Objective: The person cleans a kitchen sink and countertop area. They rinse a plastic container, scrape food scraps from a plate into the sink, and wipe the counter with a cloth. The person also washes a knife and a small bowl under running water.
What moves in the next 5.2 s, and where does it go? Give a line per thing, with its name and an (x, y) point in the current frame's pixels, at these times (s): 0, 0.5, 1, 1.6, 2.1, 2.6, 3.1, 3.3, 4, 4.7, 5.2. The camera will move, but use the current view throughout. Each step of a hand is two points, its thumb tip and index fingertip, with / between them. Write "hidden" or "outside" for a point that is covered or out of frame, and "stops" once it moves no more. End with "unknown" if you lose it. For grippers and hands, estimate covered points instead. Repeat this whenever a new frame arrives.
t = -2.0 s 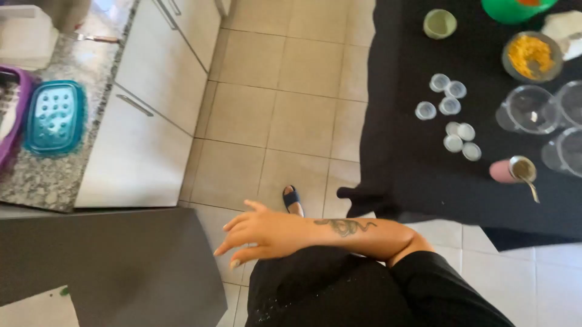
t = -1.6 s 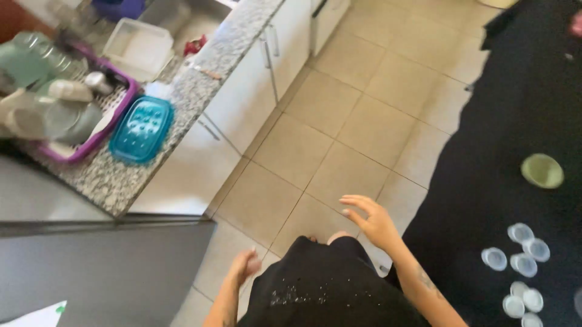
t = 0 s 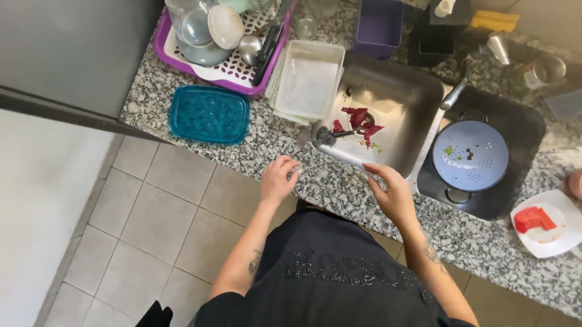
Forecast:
clear plastic container: (309, 80) (312, 78) (395, 123) (398, 128) (416, 119) (400, 124) (392, 124) (407, 118) (411, 142) (398, 146) (421, 189)
wooden-handled fork: (298, 154) (289, 162) stops
chrome faucet handle: (497, 48) (497, 48) (497, 48) (476, 44) (490, 37) (488, 44) (494, 48) stops
left hand: (298, 171)/(298, 164) (286, 94)/(282, 95) (375, 127)/(365, 122) (474, 64)/(478, 68) (498, 59)/(506, 42) (488, 69)/(501, 45) (485, 65)/(493, 54) (439, 54)/(439, 55) (371, 86)/(380, 76) (372, 88)/(373, 69) (362, 128)/(358, 118)
right hand: (366, 178)/(364, 166) (365, 169)/(363, 159) (400, 155)/(400, 154) (436, 130)/(430, 124) (453, 133)/(454, 127) (427, 135)/(435, 128) (406, 153)/(397, 131) (413, 146)/(407, 132) (420, 169)/(410, 158) (405, 185)/(403, 169) (434, 234)/(457, 223)

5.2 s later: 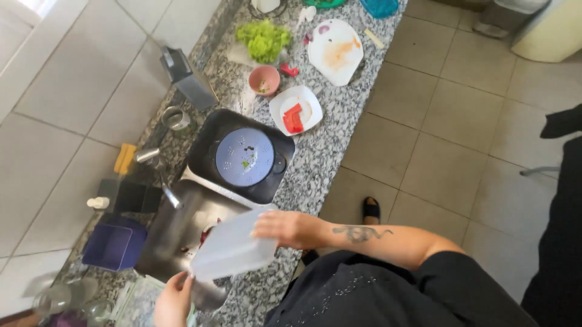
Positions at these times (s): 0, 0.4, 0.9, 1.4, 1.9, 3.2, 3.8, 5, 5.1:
clear plastic container: (235, 245) (398, 93) outside outside outside outside outside hidden hidden
white cutting board: (335, 52) (335, 52) (335, 52) (335, 52) (335, 52) (339, 47) (339, 46) (230, 169) (231, 168)
crumpled white paper: (306, 15) (306, 15) (306, 15) (306, 15) (306, 15) (306, 15) (306, 15) (235, 160) (236, 155)
red onion piece: (324, 28) (324, 28) (324, 28) (324, 28) (326, 25) (333, 24) (333, 24) (230, 158) hidden
red onion scraps: (307, 39) (307, 39) (307, 39) (307, 39) (314, 35) (347, 41) (347, 41) (258, 146) (251, 154)
left hand: (192, 273)/(187, 270) (300, 134)/(294, 136) (317, 42)/(306, 41) (315, 23)/(306, 17) (315, 38)/(311, 32) (321, 36)/(322, 35) (341, 73)/(335, 74) (212, 179)/(205, 177) (213, 178)/(205, 176)
right hand: (274, 237)/(258, 226) (435, 101)/(428, 94) outside (381, 2)/(376, 0) (334, 22)/(325, 15) (348, 11)/(335, 8) (338, 15)/(330, 14) (231, 150)/(236, 157) (230, 148)/(227, 158)

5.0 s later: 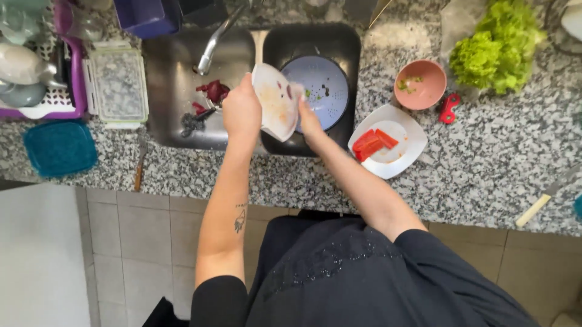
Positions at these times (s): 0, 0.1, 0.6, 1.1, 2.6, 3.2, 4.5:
white cutting board: (275, 102) (275, 102) (268, 123) (194, 184) (164, 166) (173, 165) (173, 165)
red onion scraps: (328, 107) (315, 102) stops
dark red vegetable peels: (214, 91) (214, 91) (214, 91) (214, 91) (225, 95) (238, 98) (255, 114)
left hand: (250, 90)/(249, 78) (250, 91)/(250, 79) (237, 118)/(238, 103) (152, 199)/(153, 191) (110, 171)/(110, 166) (216, 132)/(219, 128) (231, 126)/(229, 125)
right hand: (292, 97)/(296, 97) (292, 99)/(286, 91) (297, 110)/(297, 99) (235, 109)/(228, 104) (172, 105)/(166, 90) (225, 113)/(217, 106) (244, 122)/(241, 106)

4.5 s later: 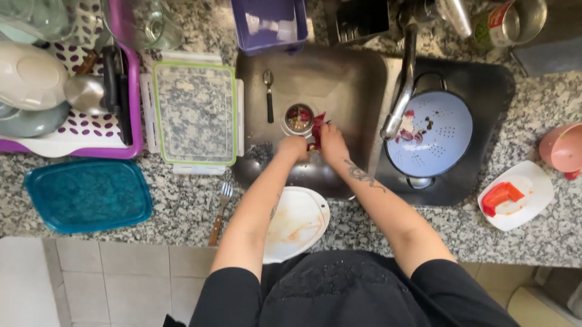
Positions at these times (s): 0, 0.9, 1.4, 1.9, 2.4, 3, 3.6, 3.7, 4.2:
dark red vegetable peels: (317, 130) (294, 114) (332, 133) (456, 147) (426, 143) stops
metal sink strainer: (299, 118) (297, 114) (332, 129) (421, 131) (411, 145) (444, 150) (338, 128) (302, 118) (296, 115)
left hand: (308, 153)/(302, 150) (285, 119)/(288, 125) (323, 127)/(328, 122) (418, 128)/(415, 128) (417, 136)/(413, 141) (434, 150)/(434, 145) (286, 186)/(285, 174) (274, 202)/(275, 191) (260, 205)/(262, 197)
right hand: (322, 147)/(322, 130) (298, 123)/(296, 108) (332, 147)/(339, 132) (461, 168)/(478, 137) (460, 155)/(459, 140) (473, 158)/(466, 153) (359, 127)/(359, 123) (322, 115)/(321, 112) (308, 115)/(312, 109)

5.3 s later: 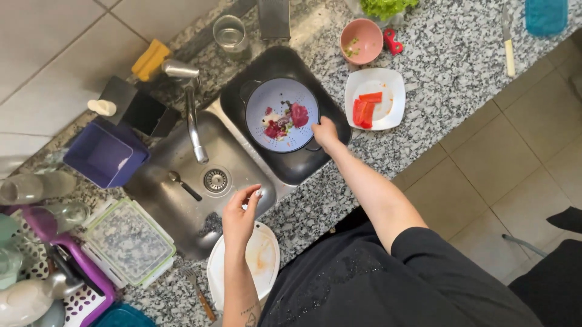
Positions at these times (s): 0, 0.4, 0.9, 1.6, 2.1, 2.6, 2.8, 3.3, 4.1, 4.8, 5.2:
light blue colander: (282, 114) (293, 108) (285, 110) (282, 115) (285, 119) stops
small pink bowl: (361, 41) (360, 40) (301, 97) (300, 126) (336, 39) stops
empty tin can: (230, 35) (230, 35) (230, 35) (230, 35) (230, 35) (230, 35) (232, 45) (552, 93) outside outside outside
left hand: (257, 192)/(259, 186) (282, 153)/(283, 148) (250, 110)/(247, 103) (244, 109)/(244, 104) (252, 117)/(247, 117) (261, 103)/(247, 95) (268, 117)/(264, 113) (457, 85)/(458, 76) outside outside outside
right hand: (311, 125)/(317, 119) (361, 74)/(359, 68) (324, 102)/(320, 99) (312, 121)/(312, 122) (338, 60)/(337, 54) (239, 63)/(245, 10) (237, 63)/(240, 20) (543, 104)/outside outside outside outside

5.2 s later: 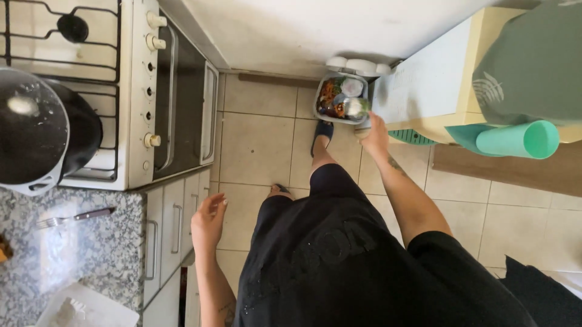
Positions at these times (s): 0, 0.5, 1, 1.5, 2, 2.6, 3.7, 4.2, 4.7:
left hand: (225, 201)/(223, 195) (224, 213)/(223, 206) (231, 250)/(226, 243) outside outside outside outside outside outside
right hand: (358, 141)/(372, 112) (351, 158)/(354, 146) (351, 138)/(350, 133) (278, 162)/(276, 157) outside outside outside outside outside

